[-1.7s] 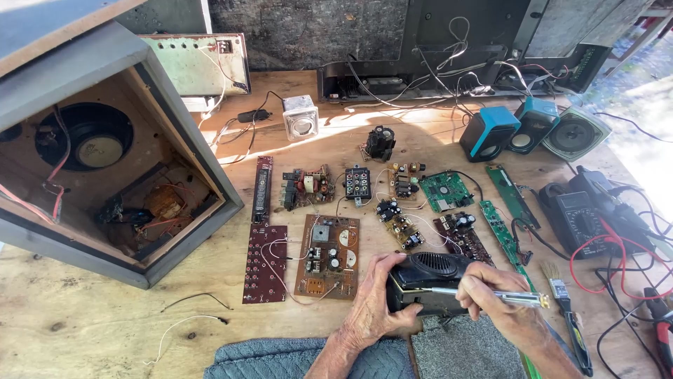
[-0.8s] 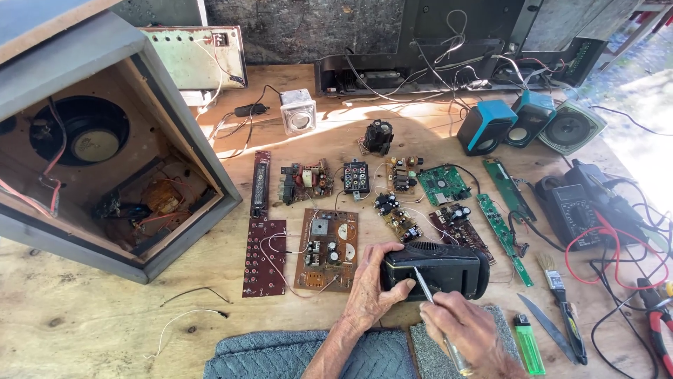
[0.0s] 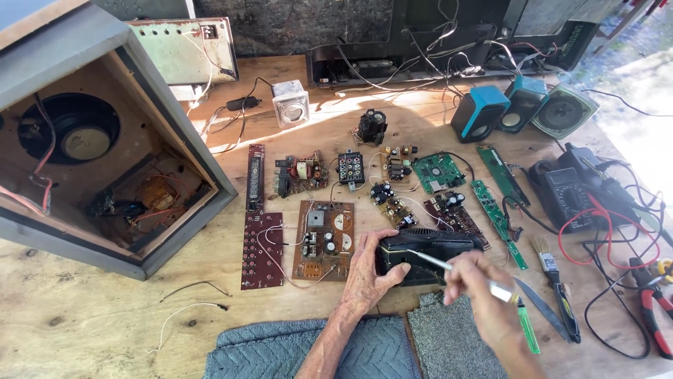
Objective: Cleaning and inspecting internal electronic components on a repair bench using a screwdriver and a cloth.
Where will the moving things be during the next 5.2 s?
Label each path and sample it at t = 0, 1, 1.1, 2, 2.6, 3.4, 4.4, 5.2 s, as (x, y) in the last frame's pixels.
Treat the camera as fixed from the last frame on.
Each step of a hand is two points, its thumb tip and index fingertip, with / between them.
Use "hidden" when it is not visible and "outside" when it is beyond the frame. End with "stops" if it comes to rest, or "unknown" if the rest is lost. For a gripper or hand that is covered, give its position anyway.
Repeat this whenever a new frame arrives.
black speaker with round grille: (429, 258) (429, 258) (428, 258) (436, 257) (428, 258) (440, 261) (437, 263) (430, 244)
clear-handled screwdriver: (465, 276) (450, 298) (465, 284) (365, 279) (496, 274) (498, 255) (519, 266) (519, 266)
left hand: (405, 267)/(396, 234) (403, 265)/(393, 234) (404, 265)/(394, 234) (407, 256)/(401, 231) (411, 266)/(396, 233) (421, 263)/(402, 233) (398, 257)/(387, 223) (378, 256)/(372, 229)
right hand: (456, 268)/(450, 279) (439, 300)/(423, 288) (455, 284)/(437, 278) (359, 280)/(358, 273) (471, 255)/(479, 243) (477, 289)/(484, 267) (466, 277)/(474, 230) (455, 268)/(476, 225)

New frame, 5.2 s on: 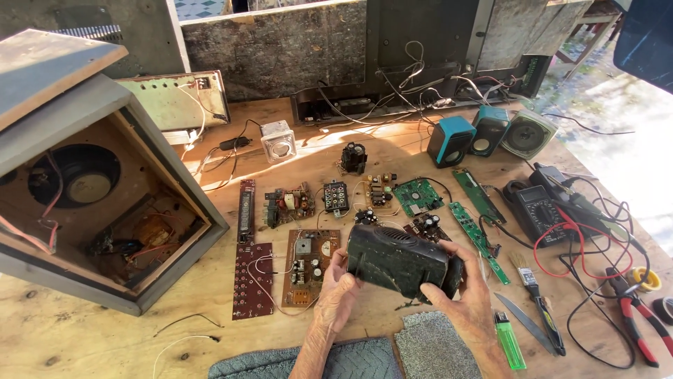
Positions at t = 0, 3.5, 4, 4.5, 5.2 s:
black speaker with round grille: (402, 264) (365, 292) (366, 295) (360, 288) (357, 283)
left hand: (354, 278)/(351, 254) (337, 270)/(360, 279) (341, 276)/(362, 280) (336, 278)/(359, 269) (340, 276)/(355, 251)

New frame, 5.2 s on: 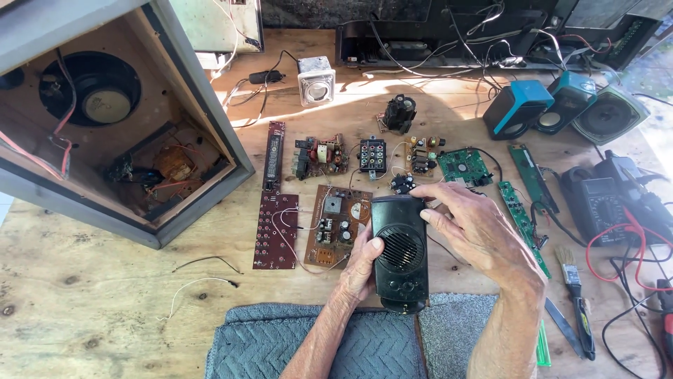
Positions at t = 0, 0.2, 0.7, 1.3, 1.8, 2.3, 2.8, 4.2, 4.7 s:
black speaker with round grille: (400, 253) (399, 252) (401, 252) (401, 251) (400, 250) (398, 249) (395, 248) (393, 204) (398, 309)
small gray cloth: (454, 335) (454, 335) (454, 335) (454, 335) (454, 335) (454, 335) (454, 335) (400, 268) (398, 254)
left hand: (381, 242)/(394, 215) (381, 242)/(394, 217) (382, 243)/(395, 215) (383, 242)/(391, 211) (379, 241)/(389, 208) (379, 241)/(389, 220) (373, 239)/(391, 228) (377, 238)/(374, 220) (377, 243)/(366, 208)
right hand: (423, 214)/(412, 195) (421, 214)/(410, 194) (414, 240)/(409, 196) (419, 255)/(404, 195) (406, 248)/(403, 194) (459, 227)/(459, 185) (535, 334)/(534, 329) (406, 251)/(415, 221) (379, 251)/(415, 203)

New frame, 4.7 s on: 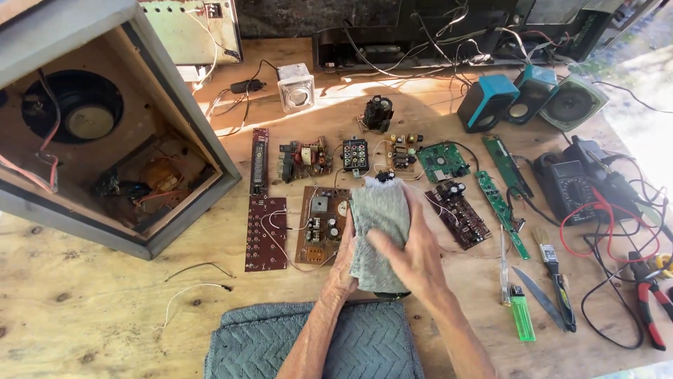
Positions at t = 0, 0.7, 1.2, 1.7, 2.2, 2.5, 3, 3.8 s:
black speaker with round grille: (387, 294) (388, 278) (373, 223) (378, 228) (382, 232) (381, 231) (381, 236) (384, 239)
small gray cloth: (380, 234) (388, 215) (409, 271) (392, 300) (408, 295) (403, 292) (421, 294) (409, 211)
left hand: (363, 231)/(351, 201) (376, 232)/(361, 199) (359, 229)/(355, 199) (358, 224)/(355, 195) (360, 228)/(349, 203) (359, 228)/(350, 202) (360, 231)/(351, 204) (369, 234)/(356, 204)
right hand: (364, 236)/(396, 191) (379, 179)/(372, 185) (403, 287)/(409, 225) (388, 296)/(388, 283) (425, 294)/(413, 274) (405, 311)/(410, 282) (416, 281)/(423, 271) (413, 199)/(416, 187)

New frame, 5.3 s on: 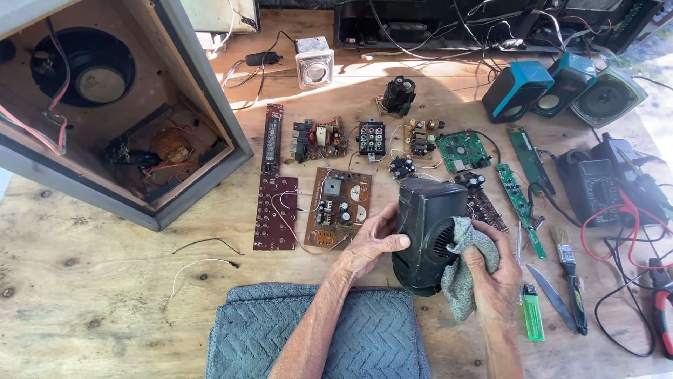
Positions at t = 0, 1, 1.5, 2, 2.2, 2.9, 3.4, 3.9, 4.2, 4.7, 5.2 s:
black speaker with round grille: (427, 236) (413, 223) (416, 234) (460, 231) (517, 160) (478, 61) (474, 66) stops
small gray cloth: (466, 263) (456, 285) (507, 296) stops
left hand: (408, 242)/(415, 203) (409, 234)/(398, 194) (407, 244)/(406, 204) (412, 236)/(405, 190) (409, 226)/(388, 186) (407, 210)/(391, 189) (412, 211)/(398, 192) (414, 218)/(405, 204) (397, 216)/(396, 210) (391, 216)/(389, 214) (393, 216)/(388, 213)
right hand: (466, 245)/(474, 225) (482, 299)/(453, 274) (457, 275)/(479, 218) (465, 240)/(497, 184) (529, 162)/(562, 131) (462, 62)/(517, 49) (466, 98)/(516, 71) (418, 195)/(409, 188) (390, 215)/(384, 210) stops

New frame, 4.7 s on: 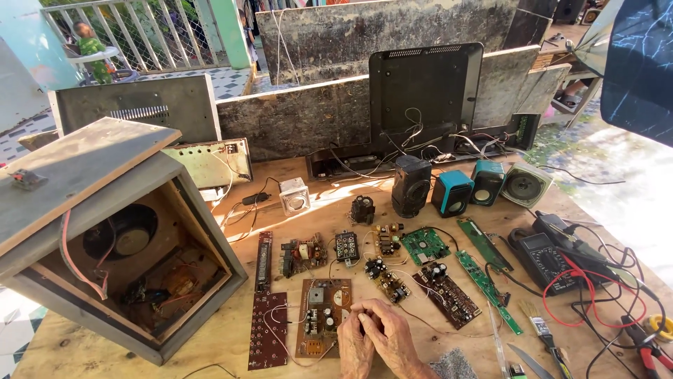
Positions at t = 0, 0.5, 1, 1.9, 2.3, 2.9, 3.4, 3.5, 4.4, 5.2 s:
blue and black small speaker: (452, 193) (452, 193) (452, 193) (452, 193) (452, 193) (452, 193) (452, 193) (453, 186) (449, 146) (442, 119)
left hand: (370, 315)/(369, 313) (372, 314)/(369, 313) (372, 313)/(368, 309) (371, 314)/(370, 319) (371, 315)/(370, 324) (379, 311)/(376, 303) (381, 312)/(378, 305) stops
right hand: (363, 315)/(354, 308) (363, 315)/(355, 307) (363, 314)/(355, 307) (363, 315)/(353, 307) (363, 315)/(354, 307) (391, 297)/(383, 274) (438, 202)/(476, 198) (435, 198)/(473, 192) (440, 159)/(462, 146) (434, 135)/(459, 105)

